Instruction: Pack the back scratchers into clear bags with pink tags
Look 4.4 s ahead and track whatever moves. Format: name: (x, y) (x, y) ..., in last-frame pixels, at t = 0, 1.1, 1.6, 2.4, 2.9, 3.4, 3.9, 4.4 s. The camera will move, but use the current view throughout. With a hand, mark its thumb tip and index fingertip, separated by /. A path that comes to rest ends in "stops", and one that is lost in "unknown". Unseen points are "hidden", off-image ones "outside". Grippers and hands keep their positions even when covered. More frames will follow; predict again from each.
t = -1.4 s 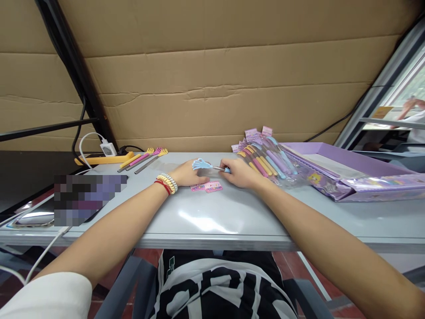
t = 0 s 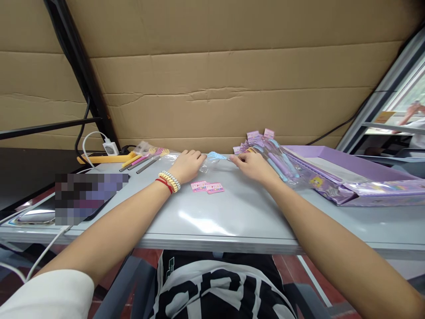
blue back scratcher: (226, 158) (221, 168) (227, 164) (240, 157) (232, 154) (237, 154) (245, 152) (251, 149)
clear plastic bag: (174, 159) (177, 158) (187, 148) (271, 116) (289, 136) (279, 140) (276, 140) (266, 139)
left hand: (194, 165)/(204, 160) (202, 163)/(209, 160) (216, 162)/(231, 154) (233, 183)/(221, 188) (213, 164)/(210, 171) (210, 167)/(212, 155) (216, 169)/(216, 154) (223, 173)/(216, 175)
right hand: (230, 156)/(242, 169) (221, 164)/(221, 167) (216, 168)/(221, 173) (245, 140)/(249, 142) (244, 142)/(239, 146) (235, 149)/(230, 153) (226, 157)/(222, 159) (222, 164)/(222, 170)

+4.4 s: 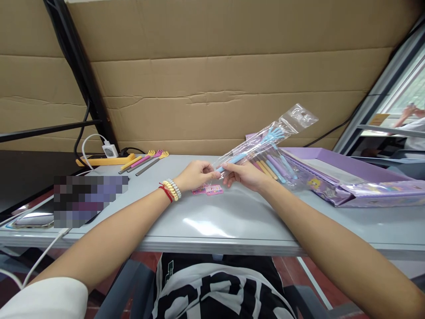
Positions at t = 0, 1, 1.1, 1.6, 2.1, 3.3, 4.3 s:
blue back scratcher: (250, 151) (239, 159) (239, 159) (237, 160) (238, 159) (240, 157) (234, 157)
clear plastic bag: (264, 141) (244, 153) (244, 154) (240, 155) (242, 152) (245, 151) (238, 150)
left hand: (223, 175)/(215, 177) (215, 180)/(218, 174) (216, 182)/(219, 172) (219, 191)/(224, 171) (216, 187)/(213, 185) (218, 184)/(217, 183) (222, 184)/(223, 184)
right hand: (221, 166)/(221, 172) (238, 147)/(240, 153) (237, 148)/(240, 154) (234, 150)/(234, 158) (229, 156)/(231, 160) (231, 161)/(230, 163) (219, 170)/(224, 175)

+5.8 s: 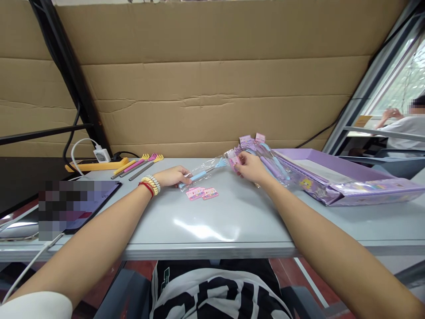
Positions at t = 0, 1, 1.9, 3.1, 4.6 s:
pink paper tag: hidden hidden (246, 158) (240, 162) (236, 166)
right hand: (236, 167)/(236, 165) (244, 166)/(244, 164) (249, 161)/(244, 158) (243, 164)/(246, 164) (238, 173)/(241, 169)

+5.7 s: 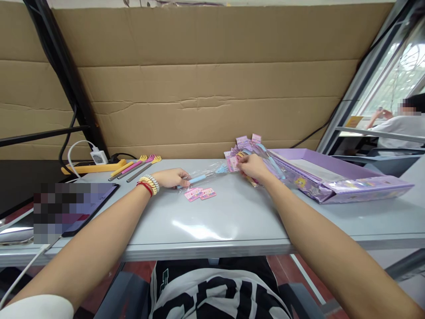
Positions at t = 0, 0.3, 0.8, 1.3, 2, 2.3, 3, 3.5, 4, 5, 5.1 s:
blue back scratcher: (207, 175) (207, 176) (204, 158) (211, 147) (204, 161) (204, 161) (206, 164) (259, 141) (269, 157) hidden hidden
clear plastic bag: (211, 172) (211, 173) (208, 152) (214, 137) (201, 156) (203, 159) (204, 160) (257, 138) (267, 154) hidden hidden
pink paper tag: (232, 163) (233, 164) (229, 131) (222, 99) (196, 126) (200, 136) (195, 141) (242, 120) (258, 137) stops
left hand: (191, 187)/(185, 188) (191, 188)/(184, 187) (196, 175)/(192, 178) (211, 176)/(211, 174) (208, 180)/(203, 180) (209, 184)/(207, 181) (209, 182)/(213, 174) (197, 172)/(198, 168) (196, 172)/(195, 169) (197, 191)/(194, 191) (195, 188)/(192, 189)
right hand: (238, 167)/(239, 169) (240, 169)/(239, 170) (235, 155)/(240, 156) (203, 182)/(207, 181) (211, 184)/(210, 182) (206, 194)/(208, 188) (206, 188)/(218, 185) (262, 153)/(268, 156) (272, 170)/(273, 167) (219, 182)/(222, 179) (223, 179)/(226, 177)

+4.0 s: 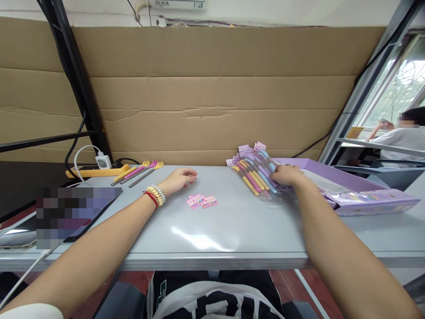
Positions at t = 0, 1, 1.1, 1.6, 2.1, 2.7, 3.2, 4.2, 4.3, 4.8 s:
yellow claw with metal shaft: (147, 174) (147, 174) (147, 174) (148, 173) (149, 172) (153, 172) (217, 172) (236, 171) stops
left hand: (198, 179)/(198, 176) (199, 199)/(197, 198) (197, 196)/(195, 196) (172, 173)/(172, 174) (148, 178)/(146, 175) (152, 180)/(151, 180) (195, 179)/(197, 181) (146, 168)/(130, 170) (147, 167)/(132, 170) (154, 165)/(145, 173)
right hand: (274, 179)/(275, 176) (222, 190)/(224, 187) (225, 187)/(228, 185) (229, 190)/(231, 187) (229, 191)/(231, 189) (229, 192)/(231, 191) (218, 181)/(218, 181) (229, 164)/(231, 180) stops

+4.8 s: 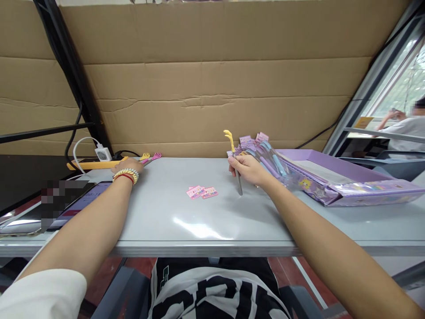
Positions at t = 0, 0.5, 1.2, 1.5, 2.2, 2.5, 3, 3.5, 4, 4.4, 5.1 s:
yellow claw with metal shaft: (235, 162) (235, 163) (243, 152) (245, 154) (244, 160) (246, 159) (246, 156) (243, 158) (235, 168) stops
yellow handle grip: hidden hidden (192, 172) (194, 171) (193, 170) (194, 168) (201, 168) (197, 165) (189, 167) (192, 169) (199, 173)
right hand: (227, 158)/(232, 173) (227, 158)/(232, 172) (235, 149)/(234, 161) (238, 155)/(234, 157) (236, 157)/(228, 161) (241, 155)/(230, 159) (235, 151)/(227, 158) (250, 144)/(250, 154) (229, 161)/(248, 172) (230, 161)/(240, 177) (230, 161)/(239, 177)

